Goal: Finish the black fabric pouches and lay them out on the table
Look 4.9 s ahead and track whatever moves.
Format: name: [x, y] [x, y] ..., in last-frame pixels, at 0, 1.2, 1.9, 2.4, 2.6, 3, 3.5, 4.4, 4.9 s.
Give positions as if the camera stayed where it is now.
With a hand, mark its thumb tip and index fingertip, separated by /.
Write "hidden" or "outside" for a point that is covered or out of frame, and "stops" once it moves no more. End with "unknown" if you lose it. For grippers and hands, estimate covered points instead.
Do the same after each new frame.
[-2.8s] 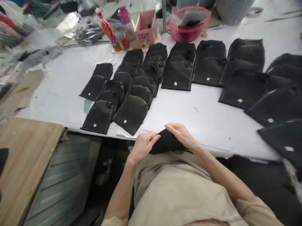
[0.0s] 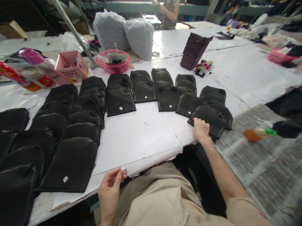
black fabric pouch: [209, 120] [192, 118] [194, 125] [197, 129] [198, 136] [175, 136] [145, 146] [126, 161] [119, 169]
black fabric pouch: [189, 105] [189, 105] [188, 104] [188, 108] [190, 109] [193, 110] stops
left hand: [123, 172]/[120, 170] [186, 130]/[186, 130] [186, 132]/[191, 129] [187, 135]/[191, 134] [188, 145]/[193, 145] [169, 145]/[170, 141] [139, 157]/[137, 150] [116, 173]/[112, 169] [111, 179]/[107, 173]
right hand: [196, 125]/[194, 121] [182, 128]/[180, 123] [197, 105]/[199, 101] [197, 107]/[200, 104] [200, 106]/[203, 103] [203, 107]/[210, 100] [184, 117]/[182, 115] [151, 149]/[146, 144] [144, 164]/[140, 155]

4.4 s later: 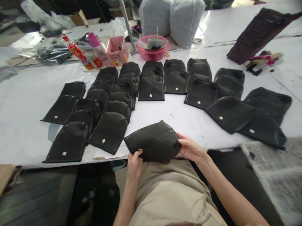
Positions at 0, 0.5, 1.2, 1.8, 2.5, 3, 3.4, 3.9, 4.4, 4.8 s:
black fabric pouch: [153, 143] [147, 147] [148, 148] [153, 164] [160, 152] [156, 157] [164, 159] [148, 160] [148, 161] [150, 162]
left hand: [141, 150]/[139, 146] [137, 153]/[134, 147] [140, 156]/[141, 150] [137, 158]/[129, 142] [117, 152]/[116, 153] [148, 142]/[147, 135] [129, 153]/[130, 147] [124, 158]/[127, 153] unknown
right hand: [178, 141]/[173, 135] [169, 151]/[166, 143] [167, 152]/[169, 150] [188, 192]/[190, 200] [195, 141]/[193, 135] [162, 139]/[160, 137] [163, 140]/[161, 141] [169, 139]/[160, 131] [159, 140]/[159, 141] [159, 139]/[164, 142]

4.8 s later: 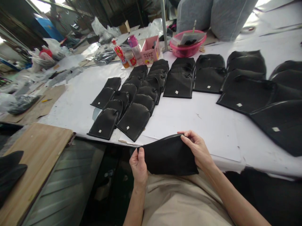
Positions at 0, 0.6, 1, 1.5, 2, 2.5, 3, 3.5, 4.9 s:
black fabric pouch: [168, 156] [169, 157] [169, 158] [170, 157] [171, 161] [172, 159] [171, 157] [168, 159] [175, 164]
left hand: [141, 149]/[145, 149] [141, 150]/[145, 152] [139, 150]/[142, 149] [141, 153]/[141, 150] [161, 152]/[161, 155] [160, 153]/[161, 155] [159, 152]/[159, 157] [162, 147]/[164, 153] [172, 151]/[170, 152]
right hand: [182, 136]/[186, 140] [183, 136]/[189, 141] [184, 137]/[190, 142] [182, 138]/[189, 142] [173, 146]/[180, 145] [177, 146]/[181, 145] [176, 146]/[178, 149] [173, 151]/[174, 152] [176, 151]/[173, 143]

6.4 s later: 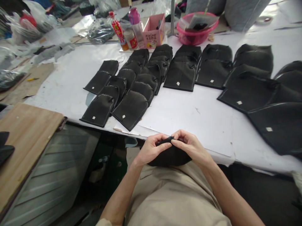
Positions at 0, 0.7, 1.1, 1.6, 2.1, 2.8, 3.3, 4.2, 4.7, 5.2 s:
black fabric pouch: [169, 155] [167, 155] [161, 149] [162, 150] [160, 150] [160, 152] stops
left hand: [172, 143]/[171, 144] [168, 143]/[167, 144] [155, 137]/[152, 143] [148, 137]/[144, 145] [148, 138]/[147, 145] [149, 140]/[148, 147] [153, 142]/[152, 147] [156, 145]/[154, 149] [157, 145]/[150, 148] [156, 143]/[151, 149]
right hand: [172, 140]/[175, 142] [170, 141]/[172, 144] [170, 147]/[174, 144] [172, 141]/[176, 144] [167, 140]/[171, 144] [166, 140]/[169, 144] [161, 143]/[162, 147] [161, 141]/[164, 144] [160, 143]/[161, 145] [162, 141]/[163, 143]

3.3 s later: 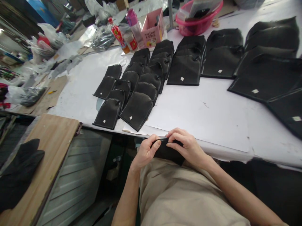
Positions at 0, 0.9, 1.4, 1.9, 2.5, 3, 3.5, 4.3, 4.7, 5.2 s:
left hand: [160, 141]/[160, 147] [163, 144]/[162, 148] [164, 144]/[158, 148] [164, 142]/[159, 148] [162, 141]/[160, 150] [153, 139]/[153, 148] [151, 138]/[150, 147] [156, 142]/[157, 140] [154, 146]/[154, 152] [171, 148]/[168, 146]
right hand: [168, 142]/[170, 145] [168, 140]/[171, 143] [167, 142]/[168, 144] [169, 140]/[171, 142] [168, 141]/[171, 143] [179, 138]/[182, 142] [179, 137]/[184, 140] [181, 133]/[184, 137] [178, 135]/[182, 138] [167, 143]/[173, 144]

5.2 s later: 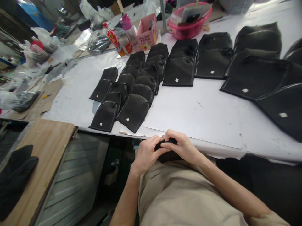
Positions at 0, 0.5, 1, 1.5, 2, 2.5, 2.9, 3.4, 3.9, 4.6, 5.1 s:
left hand: [167, 148]/[164, 145] [168, 147]/[163, 149] [163, 141]/[161, 148] [166, 140]/[166, 145] [169, 139]/[165, 142] [169, 140]/[166, 143] [171, 142]/[168, 144] stops
right hand: [163, 143]/[169, 144] [171, 148]/[167, 146] [170, 149]/[174, 145] [171, 147]/[173, 148] [172, 146]/[174, 148] [172, 148]/[173, 144] [172, 142]/[172, 135] [173, 140]/[173, 136] [173, 140]/[171, 137] [173, 148]/[176, 146] [174, 145]/[178, 146]

